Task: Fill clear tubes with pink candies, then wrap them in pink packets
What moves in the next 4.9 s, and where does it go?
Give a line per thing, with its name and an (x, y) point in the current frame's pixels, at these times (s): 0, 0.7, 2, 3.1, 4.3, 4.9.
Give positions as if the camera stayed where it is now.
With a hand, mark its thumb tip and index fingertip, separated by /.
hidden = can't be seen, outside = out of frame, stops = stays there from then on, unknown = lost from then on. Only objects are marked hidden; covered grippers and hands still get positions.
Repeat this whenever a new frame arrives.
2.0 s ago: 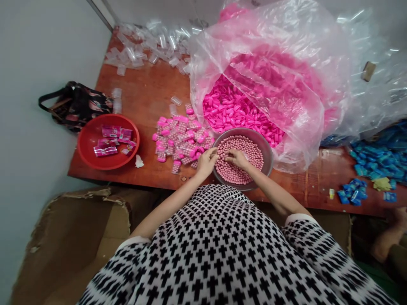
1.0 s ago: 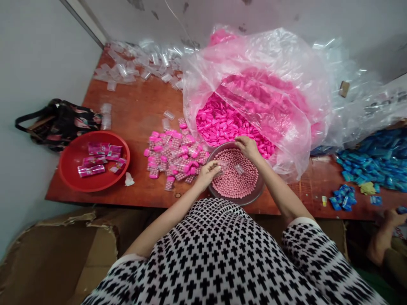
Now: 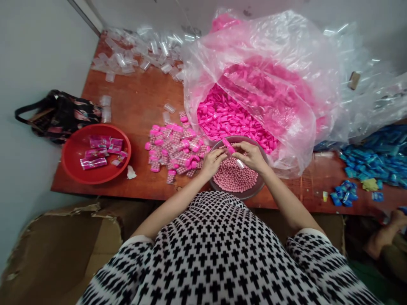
clear candy tube: (225, 152) (227, 160) (224, 155) (221, 162) (226, 154) (228, 163)
pink tube cap: (230, 148) (232, 158) (237, 157) (227, 159) (237, 159) (235, 162)
left hand: (227, 155)/(229, 151) (228, 163)/(231, 160) (222, 156)/(222, 152) (221, 165)/(223, 159) (225, 159)/(225, 153) (229, 163)/(232, 159)
right hand: (232, 154)/(230, 149) (233, 166)/(233, 163) (235, 151)/(236, 156) (230, 163)/(227, 154) (234, 166)/(236, 153) (241, 158)/(236, 158)

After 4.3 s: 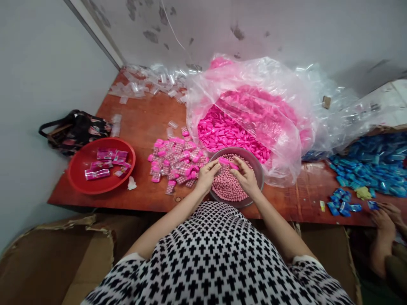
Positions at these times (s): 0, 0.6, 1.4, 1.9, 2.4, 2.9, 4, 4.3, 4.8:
clear candy tube: (223, 161) (225, 169) (203, 152) hidden hidden hidden hidden hidden hidden
clear candy tube: hidden hidden (241, 166) (241, 175) (232, 174) (225, 174) (227, 171) (229, 170) (214, 168)
pink tube cap: (233, 165) (232, 168) (210, 151) hidden hidden hidden hidden hidden hidden
left hand: (222, 166)/(222, 161) (226, 169)/(229, 166) (204, 153)/(206, 150) (192, 153)/(186, 143) (230, 172)/(231, 168) (227, 176)/(227, 171) (225, 173)/(227, 169) (227, 174)/(228, 169) (217, 172)/(216, 168)
right hand: (231, 171)/(232, 160) (236, 164)/(232, 164) (224, 154)/(216, 161) (243, 170)/(241, 170) (233, 178)/(233, 175) (236, 172)/(235, 169) (232, 174)/(230, 166) (231, 175)/(229, 172) (232, 133)/(229, 132)

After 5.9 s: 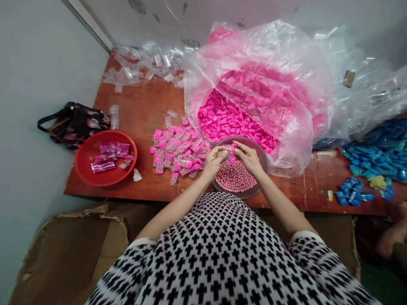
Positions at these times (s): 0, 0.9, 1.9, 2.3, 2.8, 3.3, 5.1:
clear candy tube: (227, 150) (228, 152) (228, 157) (229, 159) (222, 163) (184, 159) hidden
pink tube cap: (233, 148) (240, 147) (235, 156) (237, 160) (229, 163) (189, 153) hidden
left hand: (229, 152)/(228, 149) (229, 155)/(230, 152) (230, 158)/(232, 154) (231, 161)/(233, 157) (227, 161)/(232, 159) (184, 155)/(186, 152) (165, 195)/(169, 183)
right hand: (234, 149)/(231, 142) (239, 151)/(239, 144) (238, 162)/(235, 152) (242, 158)/(236, 154) (231, 160)/(232, 159) (192, 161)/(194, 152) unknown

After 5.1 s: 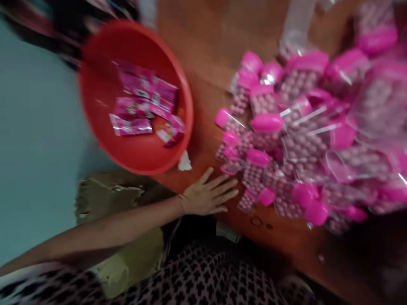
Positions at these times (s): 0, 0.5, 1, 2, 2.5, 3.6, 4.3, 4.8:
pile of filled candy tubes: (312, 140) (312, 140) (312, 140) (293, 127) (298, 135) stops
stack of pink wrappers: hidden hidden hidden hidden (134, 99) (145, 170) outside outside
bundle of pink wrappers: hidden hidden hidden hidden hidden (105, 214) outside outside
left hand: (225, 209)/(238, 191) (227, 212)/(238, 192) (233, 203)/(241, 187) (258, 189)/(237, 150) (224, 205)/(216, 167) (135, 217)/(140, 198) outside outside

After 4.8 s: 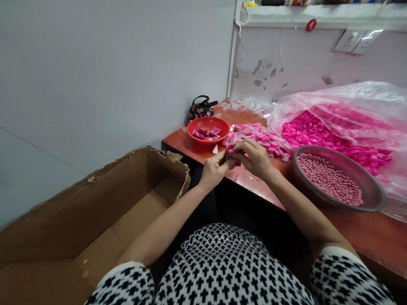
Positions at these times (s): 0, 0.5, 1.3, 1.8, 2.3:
stack of pink wrappers: (232, 156) (223, 162) (225, 162) (219, 164) (223, 172)
bundle of pink wrappers: (233, 148) (245, 133) hidden hidden hidden
left hand: (234, 159)/(235, 157) (226, 149)/(225, 154) (223, 153)/(222, 157) (219, 155)/(218, 160) unknown
right hand: (234, 153)/(233, 153) (249, 136)/(248, 136) (224, 147)/(226, 151) (220, 149)/(223, 154) (214, 156)/(219, 166)

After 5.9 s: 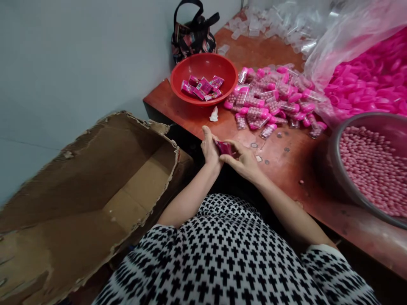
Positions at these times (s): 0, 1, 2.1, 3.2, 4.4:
stack of pink wrappers: (224, 148) (223, 134) stops
single pink wrapper: hidden (209, 161) (230, 144) (240, 154) (234, 155)
left hand: (202, 125)/(212, 141) (190, 135)/(208, 151) (222, 126)/(219, 126) (224, 158)/(226, 158) (234, 152)/(232, 156)
right hand: (223, 155)/(223, 142) (209, 158)/(212, 153) (231, 140)/(233, 140) (241, 150)/(240, 142) (271, 132)/(283, 129)

